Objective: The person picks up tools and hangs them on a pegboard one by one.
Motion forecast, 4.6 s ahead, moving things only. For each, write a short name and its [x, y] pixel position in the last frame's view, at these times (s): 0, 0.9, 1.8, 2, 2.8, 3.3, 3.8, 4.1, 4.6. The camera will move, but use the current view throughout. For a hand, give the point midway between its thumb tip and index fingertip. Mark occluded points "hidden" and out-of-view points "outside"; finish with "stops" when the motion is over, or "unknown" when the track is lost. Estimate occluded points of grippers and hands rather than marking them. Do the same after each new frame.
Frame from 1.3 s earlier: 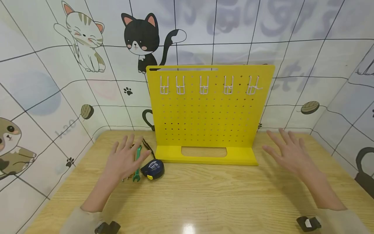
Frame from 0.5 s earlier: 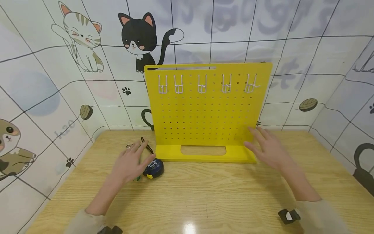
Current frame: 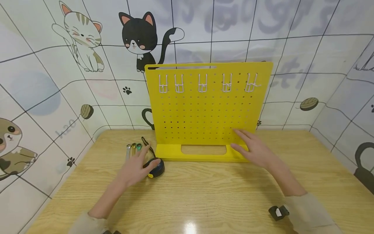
dark blue tape measure with strap: [155, 168] [155, 166] [155, 166] [155, 165] [157, 166] [158, 166] [159, 164] [161, 160] [164, 154]
left hand: [156, 152] [159, 162] [160, 166] [160, 166] [163, 167] [165, 167] [165, 164] [167, 160] [169, 154]
right hand: [235, 137] [208, 141] [177, 146] [171, 148] [158, 151] [154, 147] [154, 140] [157, 135] [159, 125]

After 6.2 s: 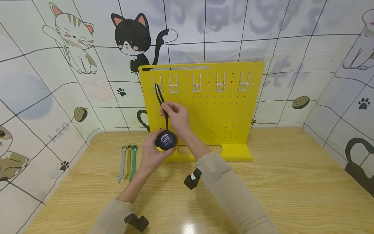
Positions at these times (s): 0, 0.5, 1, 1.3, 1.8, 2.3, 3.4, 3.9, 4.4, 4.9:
left hand: [172, 140] [173, 138] [171, 137] [169, 136] [168, 135] [168, 134] [159, 133] [154, 138] [149, 145] [143, 154]
right hand: [164, 105] [164, 105] [163, 105] [163, 107] [163, 111] [164, 112] [175, 119] [178, 126] [179, 135] [174, 141]

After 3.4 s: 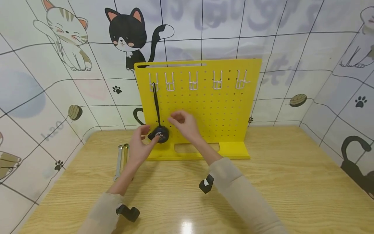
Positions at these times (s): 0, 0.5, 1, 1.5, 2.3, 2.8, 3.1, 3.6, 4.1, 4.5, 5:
green wrench: [127, 164] [127, 164] [127, 164] [127, 164] [127, 164] [128, 162] [129, 162] [132, 159] [134, 157] stops
left hand: [156, 132] [151, 137] [146, 144] [140, 153] [135, 169] [132, 177] [131, 179] [135, 180] [134, 175] [137, 174] [140, 175]
right hand: [172, 117] [175, 125] [176, 134] [171, 140] [161, 149] [154, 151] [151, 152] [147, 153] [141, 155] [140, 160] [140, 161]

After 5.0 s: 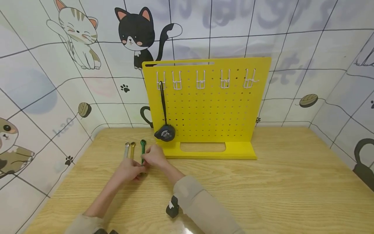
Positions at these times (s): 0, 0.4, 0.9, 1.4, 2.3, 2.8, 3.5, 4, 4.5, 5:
green wrench: [143, 155] [145, 153] [146, 148] [149, 142] [165, 126] [171, 117] [174, 105] [175, 104] stops
left hand: [147, 173] [152, 173] [155, 170] [160, 165] [171, 150] [178, 141] [182, 129] [182, 126] stops
right hand: [146, 159] [145, 154] [147, 147] [148, 140] [165, 125] [171, 116] [174, 103] [175, 101] stops

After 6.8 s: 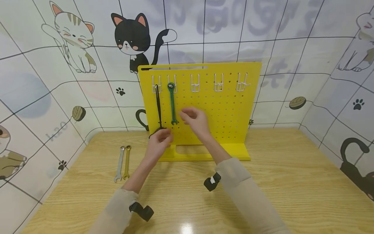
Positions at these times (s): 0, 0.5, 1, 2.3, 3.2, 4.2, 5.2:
gold wrench: [127, 162] [127, 162] [127, 162] [127, 162] [128, 161] [138, 159] [141, 158]
left hand: [174, 133] [171, 139] [164, 144] [135, 161] [129, 170] [134, 173] [144, 175]
right hand: [183, 112] [187, 121] [183, 132] [167, 144] [155, 150] [142, 163] [141, 157]

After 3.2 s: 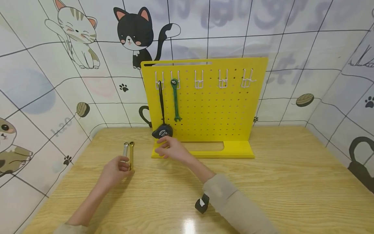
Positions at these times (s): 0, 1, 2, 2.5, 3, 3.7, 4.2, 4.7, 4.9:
gold wrench: [131, 158] [141, 156] [143, 155] [146, 147] [151, 135] [171, 123] [186, 115] [196, 107] [198, 104]
left hand: [133, 167] [137, 170] [147, 172] [152, 167] [158, 159] [176, 146] [189, 139] [199, 131] [202, 128]
right hand: [158, 147] [145, 160] [144, 154] [146, 147] [151, 137] [172, 123] [186, 115] [196, 109] [198, 106]

